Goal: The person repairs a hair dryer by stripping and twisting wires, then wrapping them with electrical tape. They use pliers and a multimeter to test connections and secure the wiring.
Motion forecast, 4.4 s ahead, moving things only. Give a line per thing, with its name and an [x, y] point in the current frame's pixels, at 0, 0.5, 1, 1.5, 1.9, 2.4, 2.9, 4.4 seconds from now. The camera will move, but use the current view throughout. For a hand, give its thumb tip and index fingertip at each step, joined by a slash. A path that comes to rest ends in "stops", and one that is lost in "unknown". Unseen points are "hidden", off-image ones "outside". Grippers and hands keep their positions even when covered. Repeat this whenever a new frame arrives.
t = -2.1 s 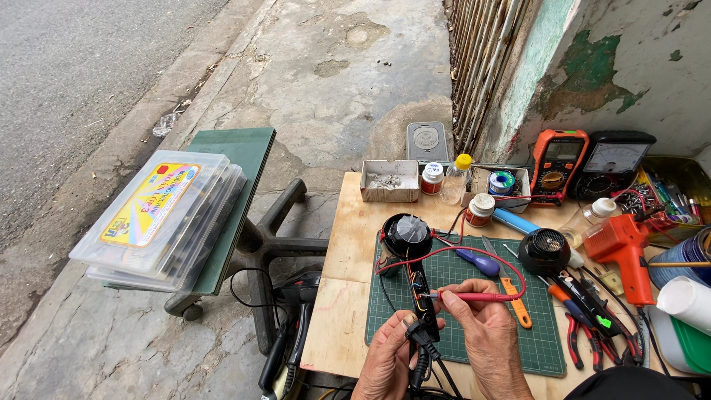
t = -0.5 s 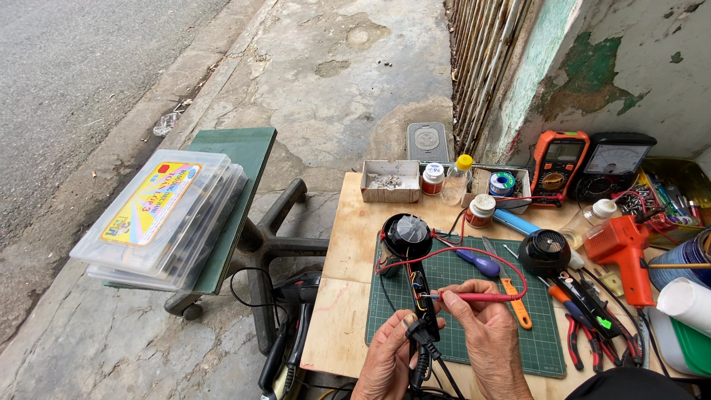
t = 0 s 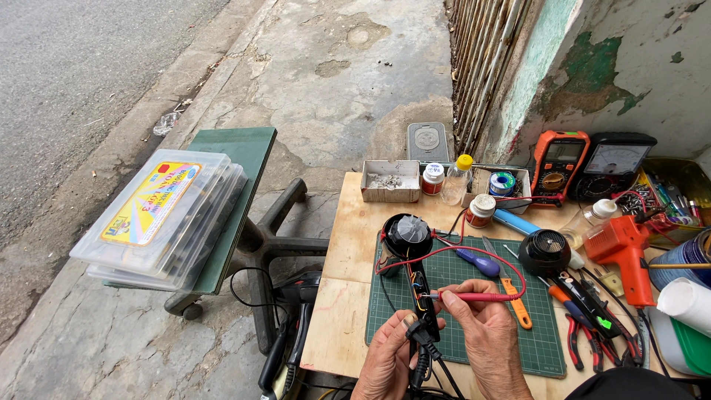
red multimeter probe: [475, 297] [475, 297] [487, 290] [438, 286] [534, 245] [512, 294] [513, 312] [513, 312]
black power cord with plug: [425, 341] [426, 341] [427, 342] [434, 344] [433, 346] [432, 338] [439, 334] [466, 351]
left hand: [411, 315]/[418, 322] [412, 316]/[417, 322] [411, 317]/[418, 319] [417, 320]/[422, 321] [418, 323]/[424, 326] [414, 314]/[422, 315] [420, 309]/[427, 308] [433, 303]/[436, 280]
right hand: [449, 295]/[453, 291] [448, 293]/[454, 290] [479, 290]/[470, 282] [432, 292]/[431, 303] [552, 210]/[548, 208] [518, 304]/[520, 285] [432, 347]/[439, 321] [440, 358]/[446, 345]

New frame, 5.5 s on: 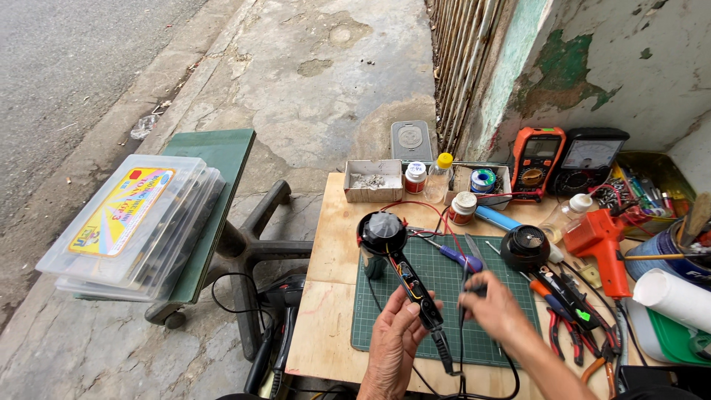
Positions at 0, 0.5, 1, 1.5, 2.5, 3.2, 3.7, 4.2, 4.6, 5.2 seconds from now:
black multimeter probe: [463, 309] [453, 268] [452, 272] [452, 278] stops
black power cord with plug: [494, 333] [474, 296] [488, 369] [488, 369] [478, 347] [480, 356] [477, 356] [468, 352] [454, 359] [459, 340]
left hand: [416, 305]/[418, 283] [426, 312]/[419, 283] [436, 297]/[423, 269] [435, 310]/[419, 282] [442, 317]/[425, 283] [434, 320]/[424, 287] [435, 321]/[425, 287] [434, 322]/[423, 287] [419, 318]/[403, 288] [410, 322]/[404, 285]
right hand: [462, 300]/[464, 292] [452, 258]/[464, 244] [443, 282]/[448, 276] [457, 310]/[440, 291] [453, 285]/[441, 292] [452, 288]/[436, 287] [432, 292]/[429, 285] [432, 283]/[433, 285] [413, 303]/[411, 301] [421, 278]/[417, 286]

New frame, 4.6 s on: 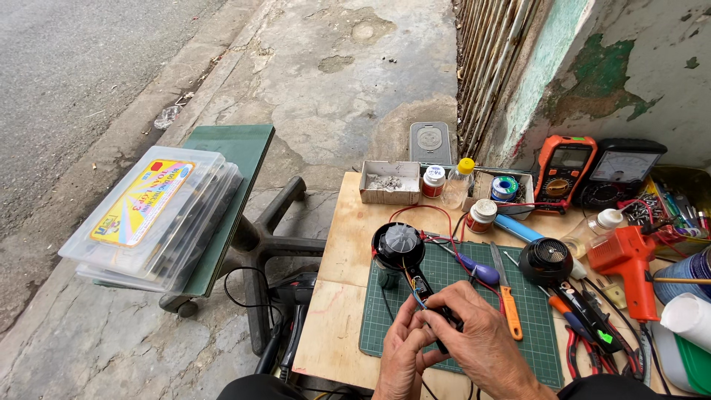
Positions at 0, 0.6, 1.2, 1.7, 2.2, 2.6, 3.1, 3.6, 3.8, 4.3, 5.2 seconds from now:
black power cord with plug: [472, 378] [478, 358] [477, 337] [478, 331] [480, 332] [484, 335] [487, 370] [479, 364] [472, 362] [464, 358] [452, 358]
left hand: [434, 329]/[418, 296] [425, 333]/[420, 293] [426, 337]/[422, 295] [427, 335]/[423, 293] [429, 333]/[425, 292] [437, 331]/[428, 291] [442, 326]/[421, 282] [436, 332]/[420, 286] [434, 336]/[415, 294] [424, 329]/[423, 316] [437, 319]/[437, 314]
right hand: [430, 313]/[427, 311] [439, 288]/[434, 295] [447, 288]/[442, 294] [451, 282]/[446, 287] [456, 282]/[450, 288] [459, 287]/[452, 289] [445, 301]/[442, 299] [451, 296]/[443, 301] [448, 302]/[439, 309] [445, 324]/[445, 323] [439, 324]/[437, 318]

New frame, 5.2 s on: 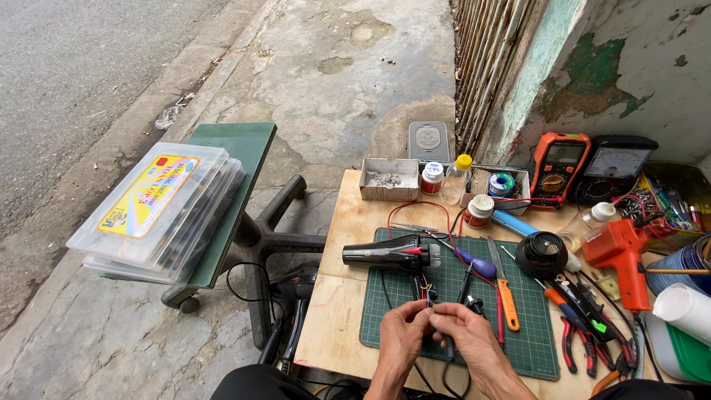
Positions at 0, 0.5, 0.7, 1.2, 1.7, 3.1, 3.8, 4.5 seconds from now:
black power cord with plug: [449, 347] [442, 328] [442, 328] [444, 346] [456, 322] [453, 330] [439, 333] [438, 331]
left hand: [434, 310]/[435, 306] [425, 311]/[431, 307] [420, 303]/[424, 300] [422, 307]/[426, 299] [412, 297]/[414, 292] [450, 316]/[454, 312] [436, 314]/[448, 319] [437, 338]/[440, 331]
right hand: [437, 316]/[434, 310] [450, 323]/[446, 322] [452, 330]/[442, 337] [442, 338]/[434, 340] [459, 327]/[454, 316] [460, 342]/[462, 346] [442, 356]/[446, 361] [445, 347]/[447, 361]

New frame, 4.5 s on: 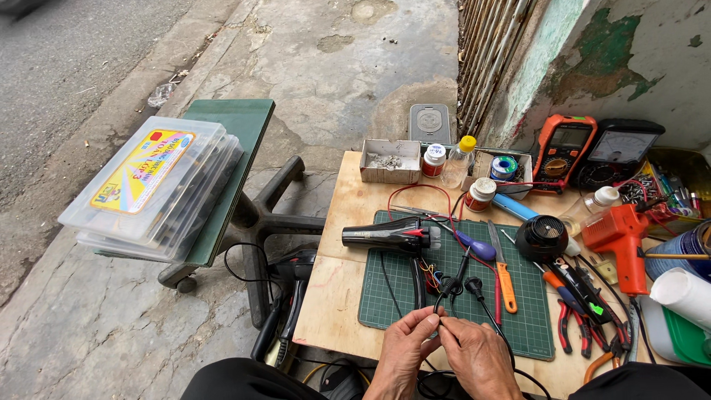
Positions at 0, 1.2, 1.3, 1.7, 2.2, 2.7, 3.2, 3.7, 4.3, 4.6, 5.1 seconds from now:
black power cord with plug: [438, 311] [422, 315] [421, 313] stops
left hand: [437, 318]/[440, 311] [410, 300]/[421, 299] [416, 304]/[428, 302] [421, 312]/[430, 314] [424, 313]/[436, 321] [432, 315]/[425, 316] [425, 313]/[429, 320] [421, 312]/[434, 316] [424, 308]/[426, 310] [422, 312]/[427, 309] [418, 314]/[427, 303]
right hand: [443, 327]/[445, 340] [440, 291]/[424, 308] [433, 291]/[419, 306] [426, 291]/[423, 298] [426, 290]/[423, 297] [428, 291]/[431, 305] [426, 296]/[427, 309] stops

